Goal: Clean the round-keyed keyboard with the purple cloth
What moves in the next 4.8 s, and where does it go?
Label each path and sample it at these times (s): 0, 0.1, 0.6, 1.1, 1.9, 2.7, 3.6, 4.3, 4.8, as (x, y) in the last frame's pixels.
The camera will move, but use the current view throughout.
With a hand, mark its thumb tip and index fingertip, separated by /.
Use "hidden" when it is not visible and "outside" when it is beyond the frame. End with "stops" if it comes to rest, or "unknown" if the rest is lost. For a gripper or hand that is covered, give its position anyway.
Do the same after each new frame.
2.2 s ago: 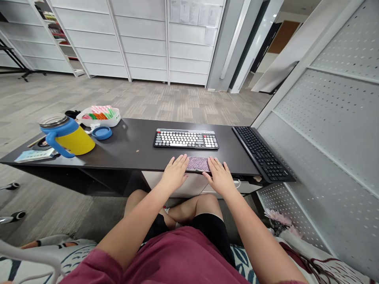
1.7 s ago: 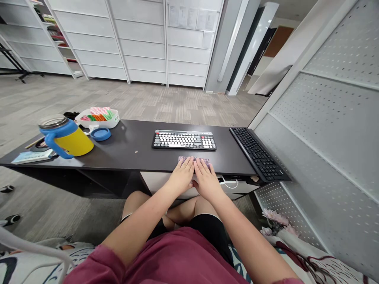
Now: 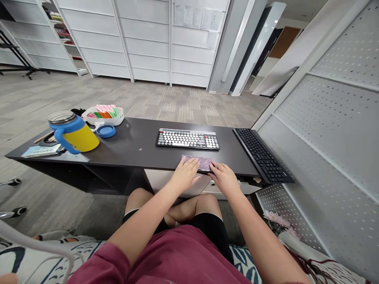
purple patterned cloth: (201, 163) (201, 163) (200, 163) (207, 168) (200, 186) (202, 181) (197, 184) (199, 191) (199, 193)
left hand: (199, 176)/(200, 164) (201, 175)/(203, 166) (199, 172)/(201, 169) (205, 167)/(207, 169) (199, 176)/(195, 173) (200, 183)/(196, 174) (199, 174)/(199, 181) (197, 186)/(202, 187) (195, 188)/(203, 189)
right hand: (211, 173)/(208, 165) (211, 172)/(208, 168) (211, 171)/(207, 170) (214, 163)/(214, 161) (207, 180)/(206, 176) (209, 179)/(210, 175) (203, 184)/(203, 184) stops

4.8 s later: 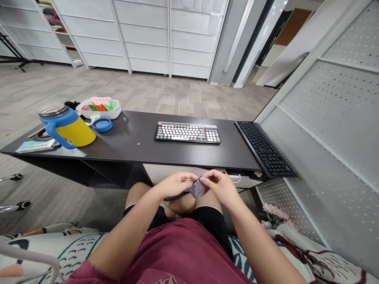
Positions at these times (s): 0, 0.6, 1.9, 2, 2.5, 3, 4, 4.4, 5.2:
purple patterned cloth: (198, 188) (198, 191) (201, 186) (201, 185) (199, 186) (199, 186) (199, 196) (200, 185) (242, 154)
left hand: (195, 183)/(203, 184) (193, 186)/(202, 189) (194, 184)/(189, 184) (194, 183)/(190, 180) (197, 181)/(195, 185) (198, 180)/(199, 184) (198, 191)/(195, 195) (196, 180)/(197, 183) (166, 149)/(166, 150)
right hand: (200, 178)/(202, 180) (200, 179)/(203, 178) (204, 177)/(204, 178) (204, 176)/(205, 178) (203, 175)/(204, 177) (205, 174)/(205, 177) (200, 190)/(204, 197) (203, 178)/(200, 182) (239, 153)/(240, 155)

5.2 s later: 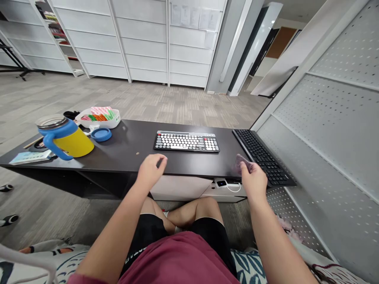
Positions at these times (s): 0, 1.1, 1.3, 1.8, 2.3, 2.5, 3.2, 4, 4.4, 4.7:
purple patterned cloth: (243, 163) (215, 145) (214, 145) (214, 145) (214, 145) (214, 146) (205, 148) (182, 149) (170, 148) (162, 148)
left hand: (166, 160)/(167, 160) (162, 152)/(155, 143) stops
right hand: (240, 162)/(240, 164) (216, 151)/(214, 145) (215, 151)/(214, 145) (215, 151)/(214, 145) (215, 151)/(214, 146) (215, 152)/(214, 146) (203, 152)/(203, 148) (175, 151)/(178, 146) (162, 152)/(166, 146) (156, 154)/(156, 147)

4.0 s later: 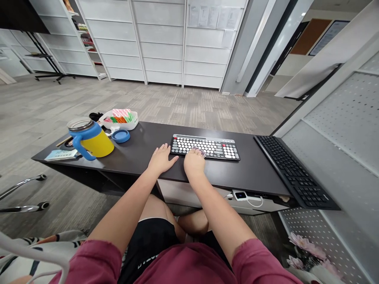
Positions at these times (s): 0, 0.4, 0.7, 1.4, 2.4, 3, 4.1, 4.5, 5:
purple patterned cloth: (198, 153) (186, 152) (178, 151) (218, 160) (252, 166) (236, 155) (213, 154) (205, 153) (193, 152)
left hand: (177, 156)/(171, 146) (172, 157)/(172, 148) (167, 154)/(172, 149) (172, 151)/(170, 144) stops
right hand: (191, 156)/(194, 150) (178, 156)/(182, 149) (172, 157)/(171, 150) (224, 153)/(221, 155) (263, 162)/(255, 162) (236, 160)/(234, 154) (210, 157)/(208, 152) (202, 157)/(200, 151) (189, 156)/(188, 151)

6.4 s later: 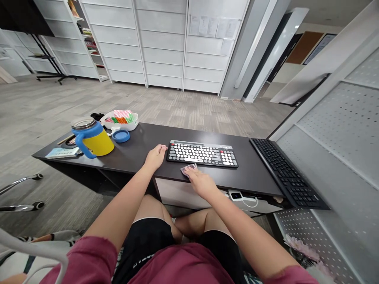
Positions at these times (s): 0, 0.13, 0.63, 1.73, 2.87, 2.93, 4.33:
purple patterned cloth: (189, 170) (200, 171) hidden (203, 147) (173, 152) (172, 152) (231, 165)
left hand: (164, 147)/(167, 150) (165, 148)/(167, 150) (172, 151)/(170, 148) (179, 164)/(171, 146) (176, 164)/(167, 142) (176, 164)/(167, 142) (176, 159)/(171, 146)
right hand: (191, 178)/(183, 172) (205, 177)/(197, 172) unknown

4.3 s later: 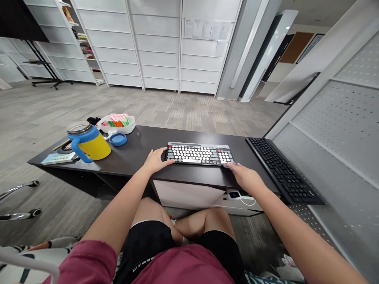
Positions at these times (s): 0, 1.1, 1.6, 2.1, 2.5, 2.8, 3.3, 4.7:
purple patterned cloth: (228, 165) (204, 166) (238, 153) (224, 151) (220, 149) (217, 147) (212, 143) (231, 146)
left hand: (174, 160)/(168, 148) (172, 156)/(168, 148) (170, 155)/(168, 148) stops
right hand: (235, 170)/(228, 165) (198, 170)/(197, 162) (241, 150)/(237, 149) (225, 154)/(225, 152) (221, 151)/(220, 151) (210, 150)/(211, 150) (215, 145)/(214, 145) (235, 146)/(231, 146)

